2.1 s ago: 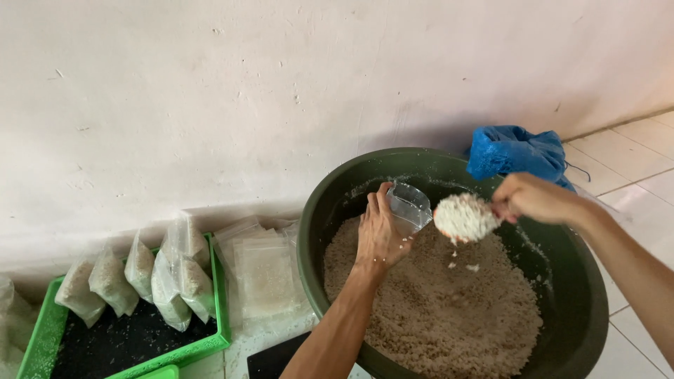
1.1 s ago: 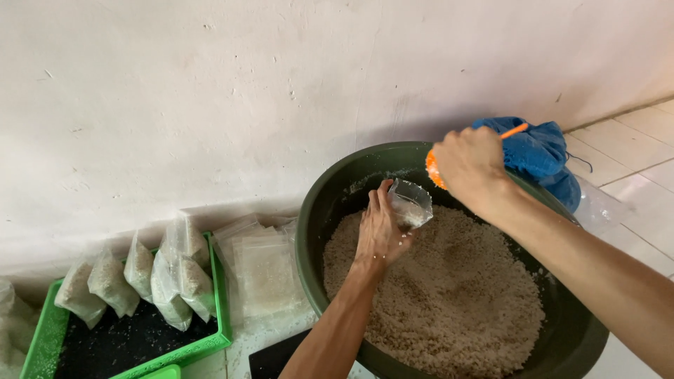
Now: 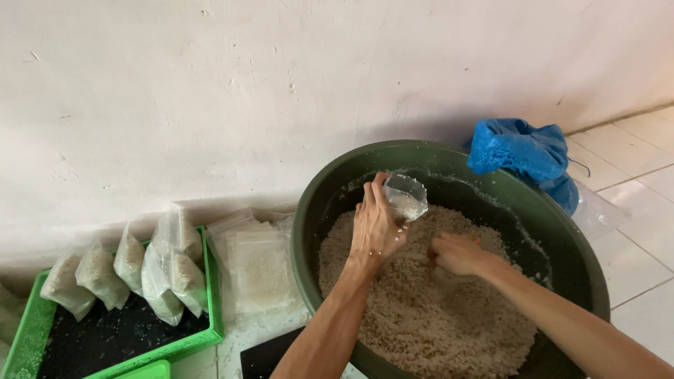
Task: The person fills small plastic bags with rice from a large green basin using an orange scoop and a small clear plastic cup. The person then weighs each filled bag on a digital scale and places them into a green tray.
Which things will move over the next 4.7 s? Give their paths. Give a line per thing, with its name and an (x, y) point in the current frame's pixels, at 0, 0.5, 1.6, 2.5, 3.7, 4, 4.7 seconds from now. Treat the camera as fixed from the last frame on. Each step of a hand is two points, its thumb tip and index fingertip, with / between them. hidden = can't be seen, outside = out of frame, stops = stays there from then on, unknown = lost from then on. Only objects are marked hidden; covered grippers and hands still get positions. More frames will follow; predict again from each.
orange plastic scoop: (434, 256) (459, 261) (437, 198) (438, 285) (426, 194) (418, 190) (442, 262)
clear zip bag for rice: (404, 201) (409, 203) (421, 217) (412, 210) (414, 219) (412, 217) (412, 211)
left hand: (405, 224)/(387, 174) (408, 225)/(393, 177) (420, 239)/(408, 182) (411, 227)/(400, 175) (419, 235)/(406, 179) (419, 235)/(405, 180) (430, 227)/(403, 171)
right hand: (438, 253)/(447, 259) (487, 255)/(491, 265) (448, 162)/(450, 174) (459, 274)/(471, 279) (447, 184)/(457, 199) (443, 182)/(446, 198) (457, 244)/(445, 227)

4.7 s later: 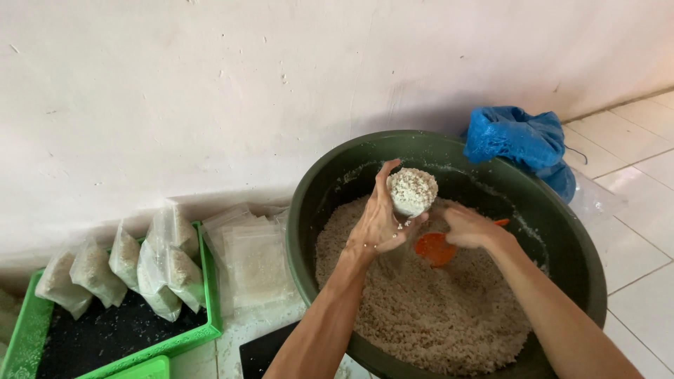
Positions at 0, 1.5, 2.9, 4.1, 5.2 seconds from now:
clear zip bag for rice: (410, 199) (391, 198) (420, 186) (428, 187) (399, 213)
left hand: (427, 214)/(400, 159) (415, 202)/(369, 153) (386, 207)/(372, 231) (371, 219)/(375, 201) (367, 203)/(374, 182)
right hand: (455, 232)/(443, 216) (381, 260)/(384, 227) (394, 205)/(422, 178) (402, 212)/(425, 170) (388, 245)/(395, 201)

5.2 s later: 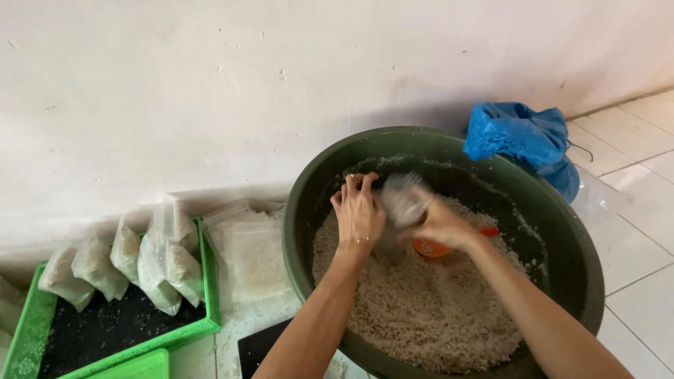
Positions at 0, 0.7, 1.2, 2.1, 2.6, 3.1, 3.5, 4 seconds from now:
clear zip bag for rice: (401, 211) (426, 184) (441, 172) (449, 174) (422, 182) (402, 209) (425, 187) (411, 173)
left hand: (369, 200)/(376, 179) (417, 244)/(391, 187) (429, 217)/(417, 182) (412, 218)/(406, 192) (359, 184)/(354, 185) (368, 211)/(367, 193) (433, 238)/(412, 185) (409, 211)/(386, 176)
right hand: (389, 242)/(398, 199) (404, 190)/(429, 175) (424, 220)/(436, 167) (419, 196)/(451, 157) (390, 208)/(418, 160) (389, 219)/(404, 194) (418, 212)/(433, 172) (424, 191)/(424, 181)

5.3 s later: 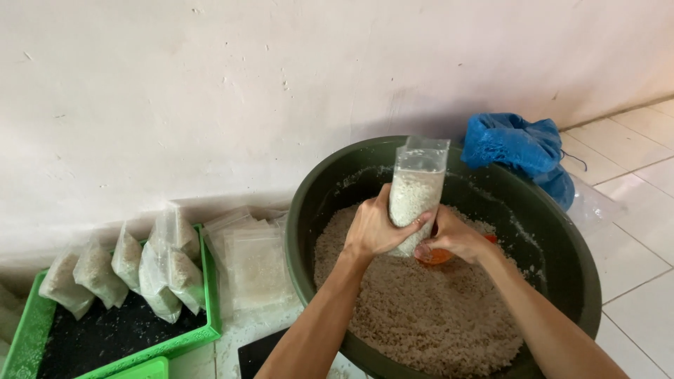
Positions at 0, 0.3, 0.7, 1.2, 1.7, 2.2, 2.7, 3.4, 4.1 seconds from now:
clear zip bag for rice: (416, 195) (413, 192) (464, 163) (463, 167) (451, 174) (446, 169) (439, 183) (401, 226) (403, 223)
left hand: (428, 219)/(401, 198) (397, 187)/(394, 188) (411, 226)/(407, 189) (403, 207)/(398, 212) (415, 229)/(410, 190) (415, 218)/(410, 197) (417, 240)/(411, 198) (369, 225)/(381, 198) (368, 223)/(375, 196)
right hand: (412, 257)/(409, 215) (404, 241)/(409, 201) (427, 201)/(454, 173) (427, 204)/(457, 173) (410, 220)/(441, 178) (421, 206)/(444, 173) (410, 216)/(432, 178) (389, 253)/(401, 214) (393, 262)/(401, 219)

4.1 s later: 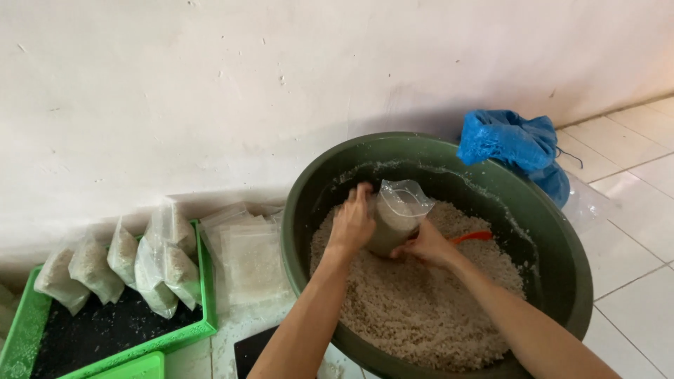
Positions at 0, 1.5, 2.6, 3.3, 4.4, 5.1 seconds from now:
clear zip bag for rice: (397, 218) (208, 377) (245, 374) outside outside (242, 377)
left hand: (362, 218)/(369, 191) outside/(188, 356) outside/(234, 366) outside/(221, 372) outside/(222, 374) outside/(211, 371)
right hand: (387, 256)/(395, 214) outside/(210, 349) (261, 368)/(249, 343) (259, 362)/(258, 356) (257, 366)/(256, 361) (272, 353)/(271, 351)

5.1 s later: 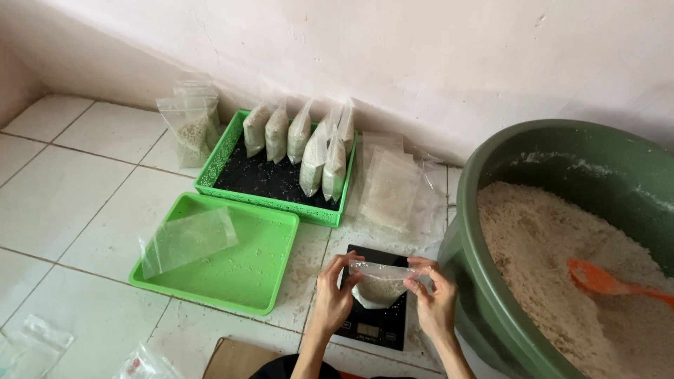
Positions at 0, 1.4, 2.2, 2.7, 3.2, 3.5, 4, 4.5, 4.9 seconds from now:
clear zip bag for rice: (379, 284) (381, 285) (377, 289) (373, 288) (368, 288) (365, 285) (391, 282) (400, 281) (407, 280)
left hand: (359, 277)/(364, 264) (376, 287)/(373, 279) (377, 294)/(371, 267) (376, 295)/(367, 263) (368, 316)/(370, 291) (370, 317)/(364, 282) (381, 313)/(374, 278) (389, 311)/(384, 279) (387, 306)/(388, 292)
right hand: (405, 282)/(406, 281) (385, 288)/(390, 286) (387, 291)/(395, 274) (381, 291)/(386, 279) (389, 285)/(384, 274) (380, 275)/(370, 274) (417, 266)/(405, 264) (424, 262)/(411, 256) (423, 250)/(418, 247)

